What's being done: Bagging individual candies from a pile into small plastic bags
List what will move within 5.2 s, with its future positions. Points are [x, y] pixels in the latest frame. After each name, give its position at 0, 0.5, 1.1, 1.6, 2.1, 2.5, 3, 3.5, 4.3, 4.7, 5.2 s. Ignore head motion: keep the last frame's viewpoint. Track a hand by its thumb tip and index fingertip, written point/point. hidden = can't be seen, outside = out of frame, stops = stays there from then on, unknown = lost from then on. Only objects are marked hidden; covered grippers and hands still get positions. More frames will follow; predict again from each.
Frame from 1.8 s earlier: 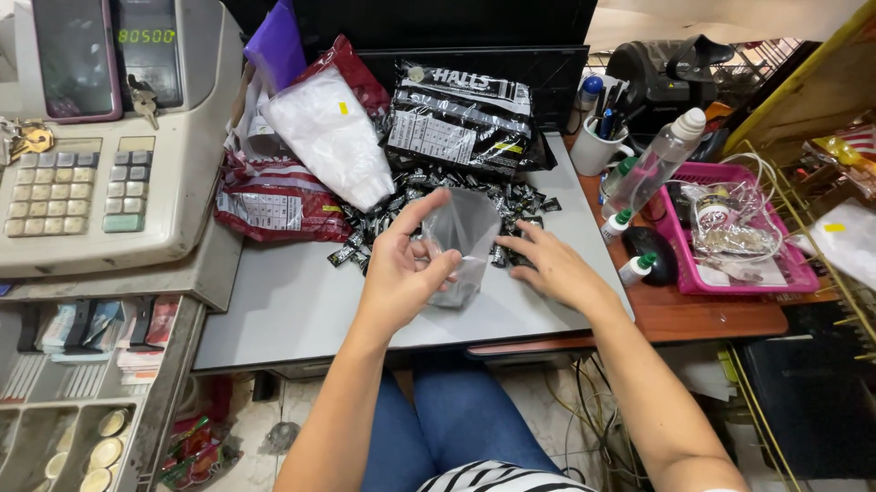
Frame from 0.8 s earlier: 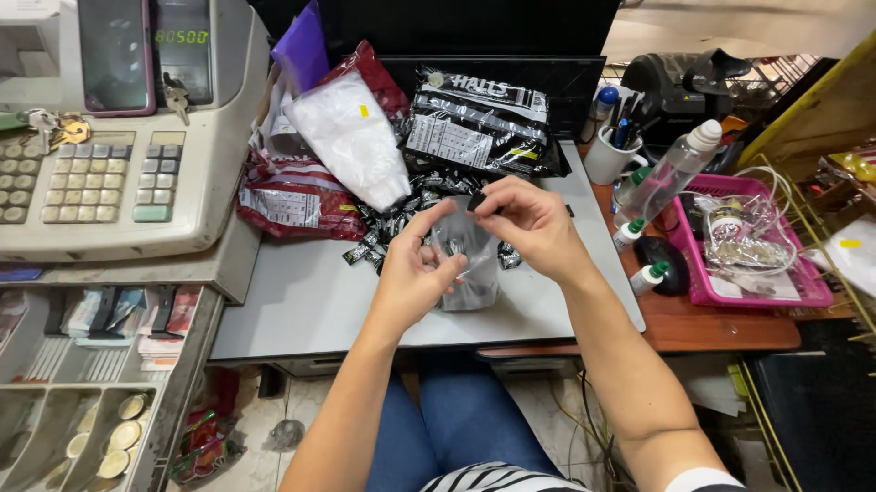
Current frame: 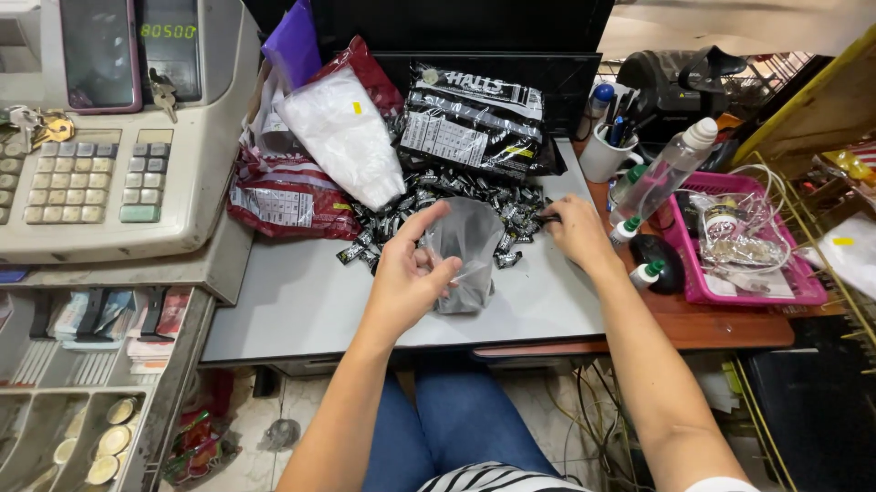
black wrapped candy: [546, 216] [509, 235] hidden hidden hidden hidden hidden hidden hidden hidden hidden
black wrapped candy: hidden hidden hidden [551, 212] [488, 203] hidden hidden hidden hidden hidden hidden
black wrapped candy: hidden hidden hidden [507, 267] [507, 267] [507, 267] [518, 258] [476, 233] hidden hidden hidden
black wrapped candy: hidden hidden hidden hidden hidden hidden hidden hidden [523, 231] [544, 191] [480, 221]
left hand: [454, 268]/[443, 217] [470, 266]/[462, 208] [454, 267]/[442, 209] [454, 266]/[444, 209] [458, 266]/[448, 213] [457, 264]/[444, 208] [452, 268]/[440, 214] [459, 271]/[449, 220] [454, 266]/[443, 213] stops
right hand: [547, 226]/[545, 216] [510, 240]/[493, 233] [519, 226]/[507, 190] [559, 214]/[547, 206] [487, 216]/[483, 192] [469, 221]/[446, 199] [508, 270]/[510, 255] [462, 250]/[464, 221] [532, 237]/[519, 232] [532, 200]/[533, 179] [481, 235]/[465, 213]

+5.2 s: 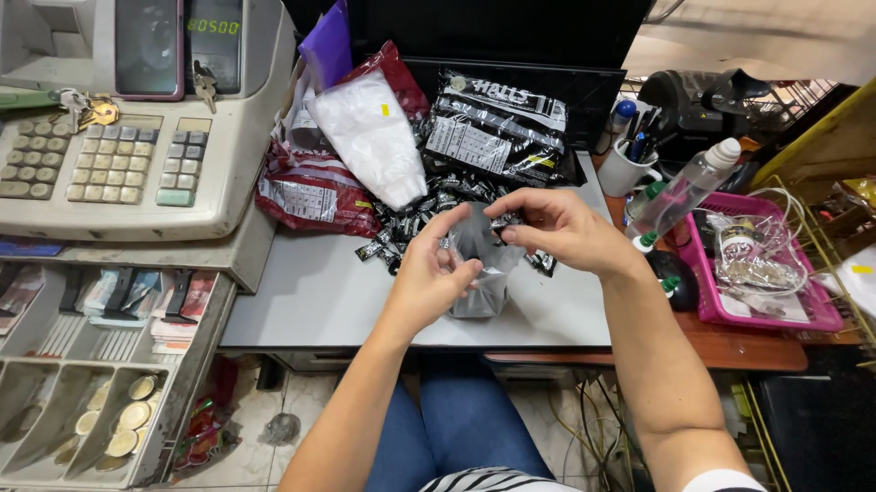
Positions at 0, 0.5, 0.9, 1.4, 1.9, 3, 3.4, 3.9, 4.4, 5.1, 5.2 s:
small clear plastic bag: [482, 265] [482, 265] [479, 267] [475, 283] [475, 285] [476, 271] [480, 271] [486, 284] [480, 286] [492, 277] [490, 277]
black wrapped candy: hidden hidden hidden hidden hidden [525, 207] [555, 217] hidden hidden hidden hidden
left hand: [477, 265]/[468, 209] [477, 265]/[468, 212] [469, 263]/[463, 216] [477, 276]/[482, 233] [465, 283]/[470, 239] [466, 277]/[460, 230] [472, 277]/[467, 225] [485, 305]/[492, 247] [478, 305]/[480, 249] [478, 295]/[476, 241] [476, 294]/[473, 238]
right hand: [504, 237]/[490, 215] [493, 226]/[478, 182] [485, 265]/[466, 204] [474, 279]/[469, 270] [473, 266]/[468, 262] [528, 218]/[530, 208] [561, 223]/[566, 219] [491, 287]/[485, 285] [485, 284]/[481, 273] [518, 238]/[511, 233] [540, 227]/[538, 222]

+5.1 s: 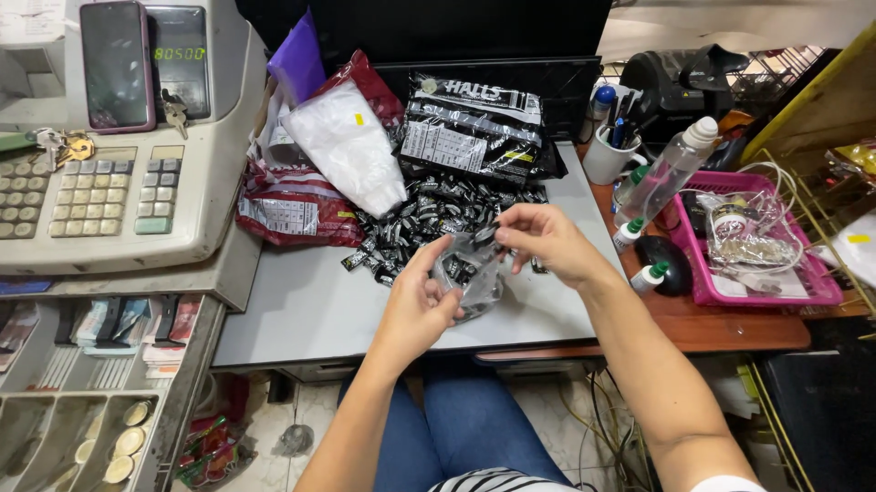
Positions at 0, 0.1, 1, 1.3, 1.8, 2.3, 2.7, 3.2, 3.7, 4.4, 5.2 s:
small clear plastic bag: [471, 276] [468, 276] [428, 307] [416, 334] [403, 326] [476, 371] [484, 390] [477, 381] [477, 362] [460, 365] [276, 262]
left hand: [457, 295]/[452, 241] [454, 295]/[449, 239] [442, 296]/[499, 288] [441, 338]/[452, 369] [420, 339]/[452, 340] [460, 360]/[464, 365] [463, 360]/[486, 345] [460, 365]/[460, 359] [464, 362]/[460, 370] [467, 362]/[467, 352] [322, 247]/[301, 223]
right hand: [496, 235]/[489, 230] [519, 222]/[516, 217] [448, 357]/[468, 366] [503, 366]/[510, 386] [468, 387]/[463, 385] [488, 369]/[478, 366] [483, 354]/[486, 345] [475, 372]/[490, 360] [466, 367]/[469, 368] [466, 348]/[471, 354] [408, 190]/[395, 185]

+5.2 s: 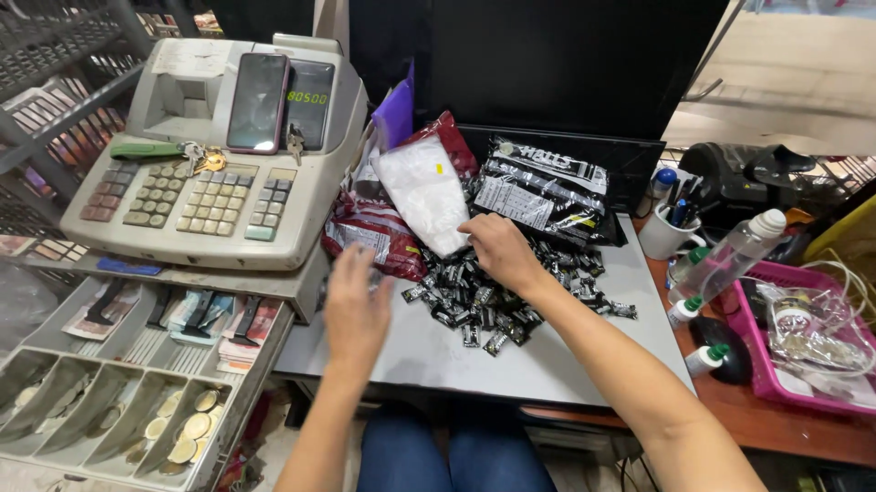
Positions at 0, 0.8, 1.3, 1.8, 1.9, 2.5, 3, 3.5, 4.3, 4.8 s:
small clear plastic bag: hidden hidden [458, 237] [506, 278] [519, 297] [518, 394] [526, 381] [524, 417] [507, 390] [524, 342]
black wrapped candy: hidden hidden hidden hidden hidden hidden hidden hidden [582, 296] [619, 271]
left hand: [390, 276]/[376, 252] [457, 260]/[461, 242] [458, 254]/[450, 244] [437, 264]/[444, 240] [542, 355]/[519, 271] [521, 350]/[523, 352] [518, 363]/[523, 346] [535, 390]/[500, 405] [472, 369]/[500, 387] [503, 313]/[523, 308]
right hand: [470, 237]/[459, 232] [463, 234]/[459, 232] [491, 250]/[480, 262] [585, 310]/[565, 327] [560, 338]/[548, 354] [543, 352]/[534, 344] [537, 363]/[552, 336] [502, 400]/[517, 381] [592, 317]/[574, 289] [636, 279]/[613, 259]

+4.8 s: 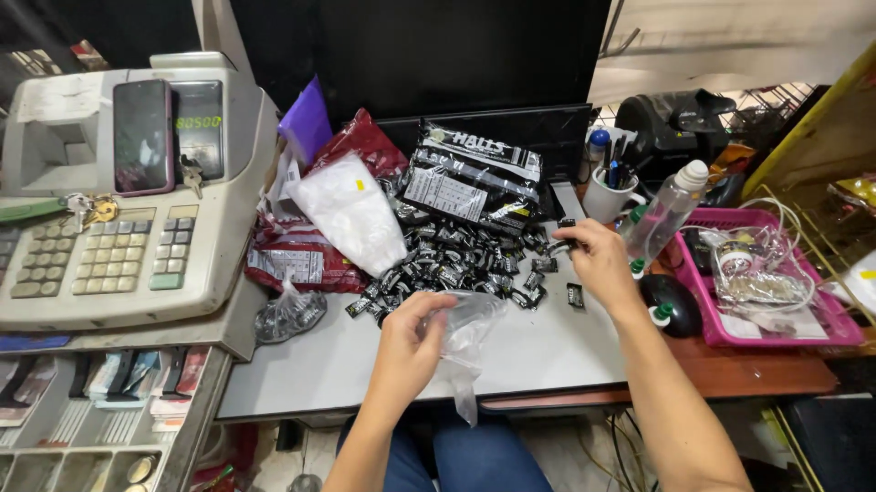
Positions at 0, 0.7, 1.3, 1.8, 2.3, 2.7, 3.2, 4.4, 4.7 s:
small clear plastic bag: [465, 342] [488, 333] [484, 318] [491, 321] [488, 325] [487, 320] [482, 323] stops
black wrapped candy: [560, 246] [481, 267] hidden hidden hidden hidden hidden hidden hidden
black wrapped candy: hidden hidden hidden [544, 267] [561, 261] [516, 286] hidden hidden hidden
left hand: [440, 316]/[460, 307] [491, 326]/[476, 283] [487, 318]/[466, 269] [494, 327]/[475, 268] [488, 331]/[471, 280] [491, 327]/[477, 275] [480, 329]/[465, 274] [476, 335]/[461, 280] [472, 336]/[457, 285]
right hand: [578, 251]/[553, 235] [485, 270]/[480, 263] [503, 275]/[490, 258] [561, 299]/[540, 258] [551, 272]/[549, 256] [501, 294]/[487, 266] [531, 317]/[512, 301] [514, 257]/[502, 242] [534, 258]/[526, 233]

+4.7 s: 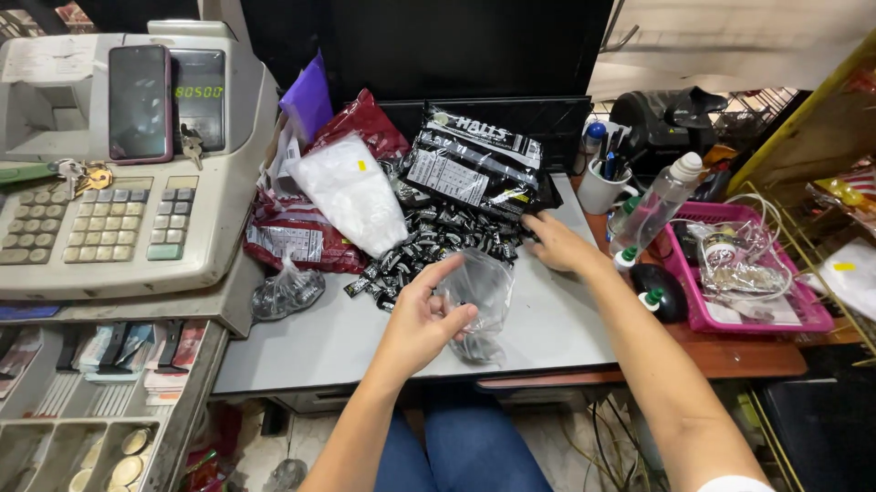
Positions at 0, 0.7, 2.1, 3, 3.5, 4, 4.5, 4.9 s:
black wrapped candy: hidden hidden hidden hidden hidden [524, 240] [522, 250] [486, 267]
right hand: [528, 246]/[521, 221] [534, 233]/[530, 219] [514, 229]/[492, 205] [549, 249]/[543, 238] [490, 287]/[468, 262] [529, 248]/[522, 235] [517, 254]/[507, 243] [491, 279]/[470, 252]

